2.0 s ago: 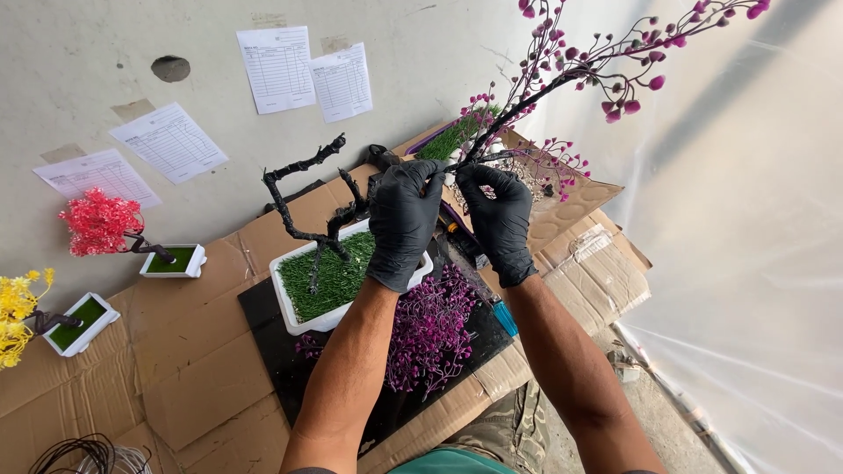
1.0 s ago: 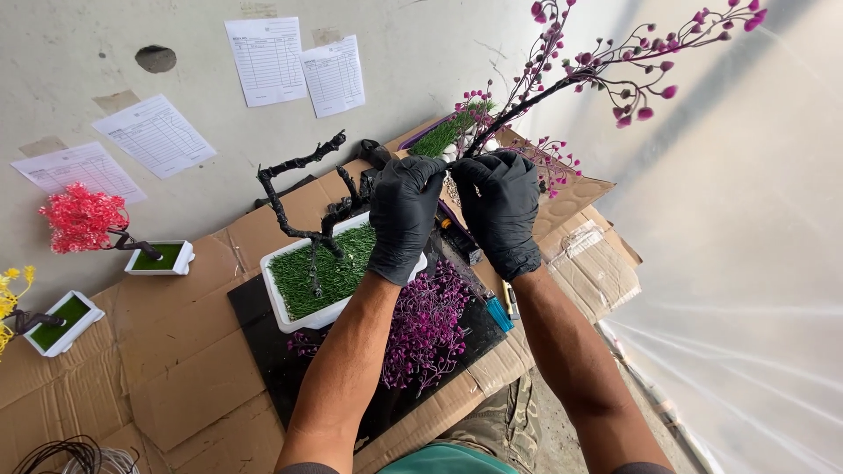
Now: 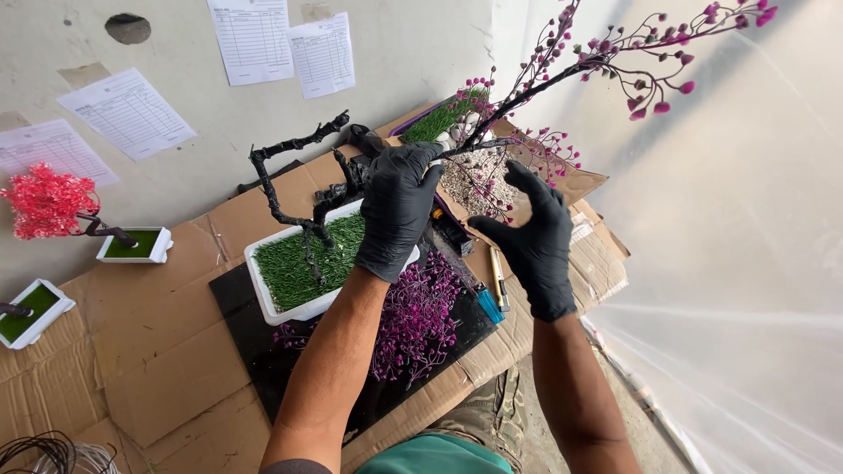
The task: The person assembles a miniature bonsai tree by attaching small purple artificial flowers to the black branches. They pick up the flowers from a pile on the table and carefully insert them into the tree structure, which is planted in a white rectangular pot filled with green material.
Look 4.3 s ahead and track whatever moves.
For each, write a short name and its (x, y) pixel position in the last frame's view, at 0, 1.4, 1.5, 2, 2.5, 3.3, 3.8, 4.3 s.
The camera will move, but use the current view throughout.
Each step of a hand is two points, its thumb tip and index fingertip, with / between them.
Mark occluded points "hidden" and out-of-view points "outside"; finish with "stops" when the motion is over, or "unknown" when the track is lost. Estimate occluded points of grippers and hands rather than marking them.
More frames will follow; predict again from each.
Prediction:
small purple flower sprig: hidden hidden hidden (297, 332) (338, 376) (346, 362) (351, 367) (363, 376)
left hand: (442, 164)/(439, 148) (286, 371)/(273, 354) (285, 369)/(272, 352) (276, 410)/(263, 395) (327, 391)/(320, 380) (320, 386)/(322, 379) (331, 389)/(340, 397) (335, 379)/(341, 386)
right hand: (466, 219)/(507, 166) (340, 365)/(322, 353) (327, 360)/(305, 349) (297, 351)/(298, 344) (349, 340)/(355, 347) (337, 378)/(342, 357) (333, 376)/(337, 363) (345, 409)/(356, 351)

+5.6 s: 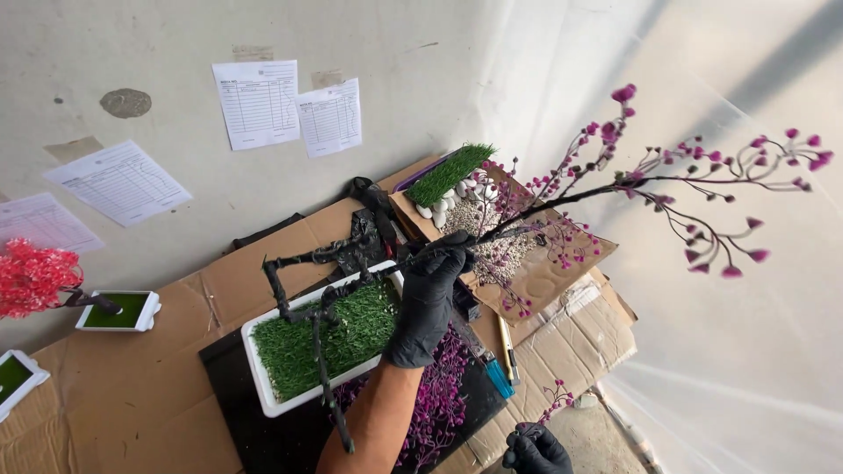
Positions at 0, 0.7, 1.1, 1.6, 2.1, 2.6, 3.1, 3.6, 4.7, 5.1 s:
small purple flower sprig: (557, 399) (537, 351) (520, 360) (510, 377) (497, 352) (461, 344) (453, 350) (443, 346) hidden hidden
left hand: (461, 256)/(464, 238) (439, 268)/(433, 253) (425, 268)/(426, 256) (419, 267)/(424, 256) (430, 318)/(435, 309) (433, 388)/(433, 376) (405, 377)/(409, 373) (386, 373)/(390, 370) (416, 299)/(418, 283) (405, 272)/(409, 259)
right hand: (518, 437)/(517, 427) (496, 388)/(493, 382) (477, 398)/(475, 394) (466, 412)/(464, 413) (456, 385)/(457, 388) (427, 371)/(432, 378) (436, 418)/(443, 410) (415, 439)/(413, 412) (405, 250)/(415, 250) (420, 249)/(431, 247)

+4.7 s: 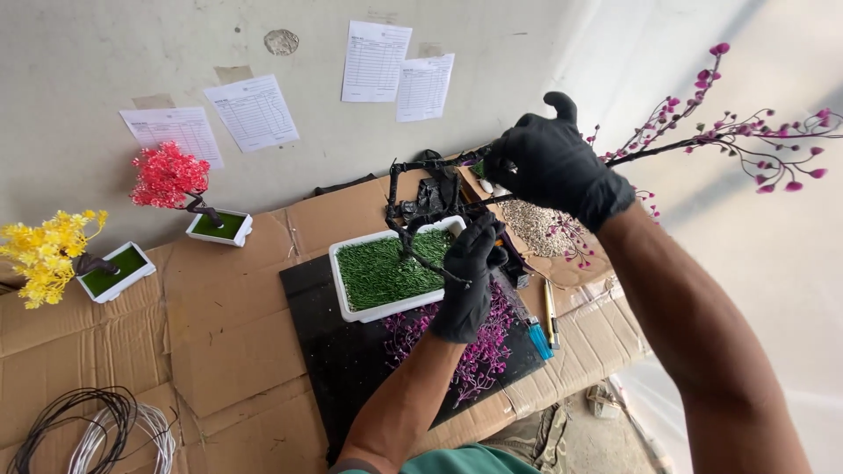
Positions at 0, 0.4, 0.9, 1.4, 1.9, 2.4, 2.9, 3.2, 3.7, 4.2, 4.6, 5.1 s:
left hand: (491, 230)/(492, 220) (481, 212)/(483, 203) (481, 212)/(483, 201) (490, 207)/(486, 198) (489, 208)/(486, 200) stops
right hand: (494, 180)/(503, 180) (499, 191)/(509, 190) (493, 194)/(502, 192) (493, 188)/(497, 187) (489, 191)/(495, 189) (489, 189)/(494, 185) (487, 196)/(496, 189) (485, 192)/(492, 188) (488, 191)/(500, 191) (491, 200)/(499, 195) stops

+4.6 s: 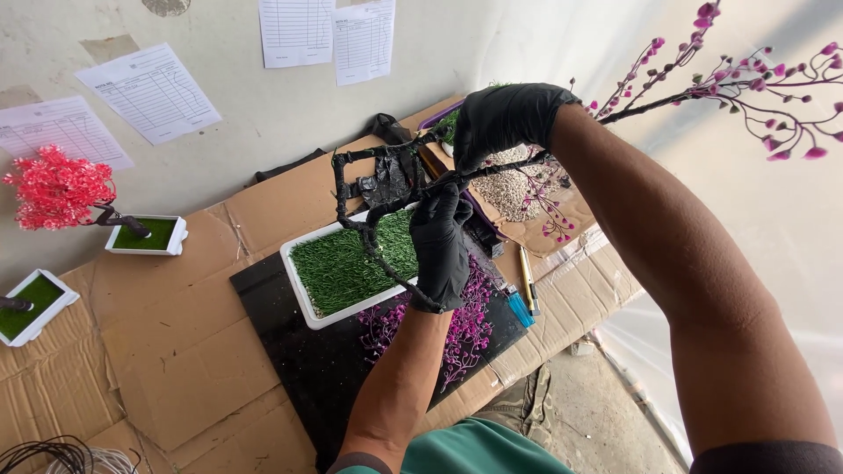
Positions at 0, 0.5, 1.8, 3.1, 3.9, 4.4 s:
small purple flower sprig: hidden hidden hidden (426, 116) (480, 115) (480, 115)
left hand: (451, 189)/(455, 178) (452, 188)/(455, 178) (455, 190)/(459, 178) (450, 188)/(453, 160) (456, 188)/(453, 156) (471, 195)/(459, 157)
right hand: (466, 170)/(455, 160) (462, 171)/(456, 163) (462, 180)/(455, 163) (477, 109)/(414, 87) (521, 84)/(500, 21) (644, 275)/(662, 215)

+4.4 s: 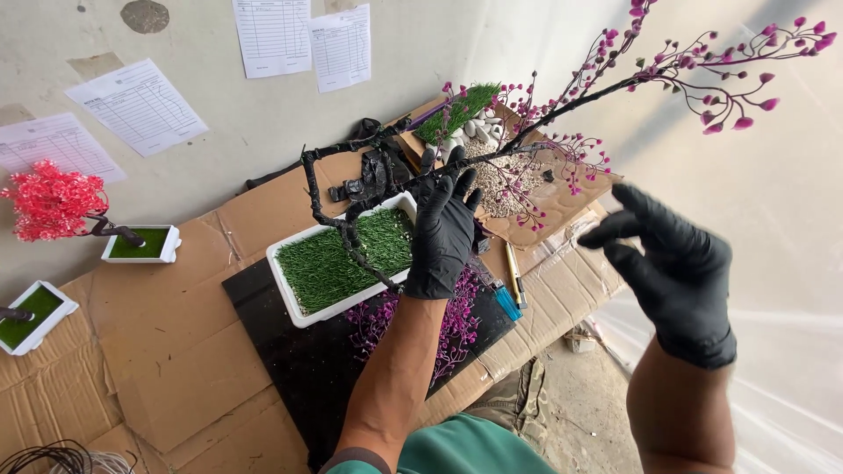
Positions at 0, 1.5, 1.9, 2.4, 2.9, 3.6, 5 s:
purple flower sprig with pale stem: hidden hidden (366, 339) (348, 326) (337, 349) (345, 334) (339, 355)
small purple flower sprig: hidden hidden hidden hidden hidden (407, 356) (432, 311)
left hand: (445, 183)/(434, 148) (360, 363)/(353, 361) (354, 363)/(349, 361) (322, 345)/(320, 344) (315, 370)/(314, 367) (324, 366)/(324, 363) (410, 326)/(405, 324)
right hand: (604, 245)/(617, 185) (393, 340)/(381, 327) (393, 354)/(387, 332) (394, 351)/(397, 326) (368, 342)/(377, 338) (388, 333)/(391, 339) (439, 308)/(441, 321)

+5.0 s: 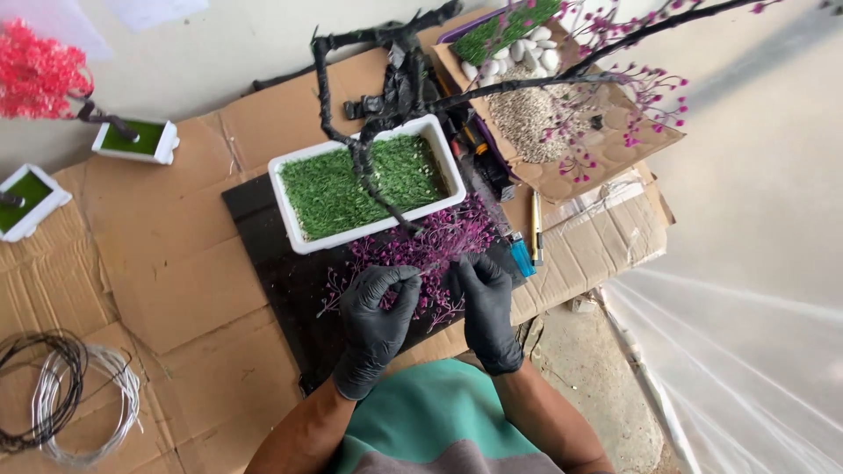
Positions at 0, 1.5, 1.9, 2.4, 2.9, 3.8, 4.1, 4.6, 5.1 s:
purple flower sprig with pale stem: (333, 291) (333, 291) (333, 291) (333, 291) (370, 285) (338, 289) (340, 292) (341, 290) hidden
small purple flower sprig: (445, 258) (503, 206) (493, 306) (478, 302) (480, 298) (498, 295) (494, 314) (505, 319) (506, 322)
left hand: (420, 270)/(416, 268) (501, 190)/(502, 179) (460, 241)/(460, 221) (454, 263)/(453, 251) (352, 279)/(336, 279) (309, 285)/(306, 281) (328, 295)/(310, 279) (450, 274)/(447, 252) (372, 258)/(370, 247)
right hand: (453, 255)/(453, 269) (503, 187)/(514, 182) (476, 282)/(481, 277) (469, 311)/(472, 305) (495, 270)/(497, 275) (521, 258)/(525, 260) (505, 273)/(509, 273) (517, 281)/(519, 279) (517, 283)/(519, 282)

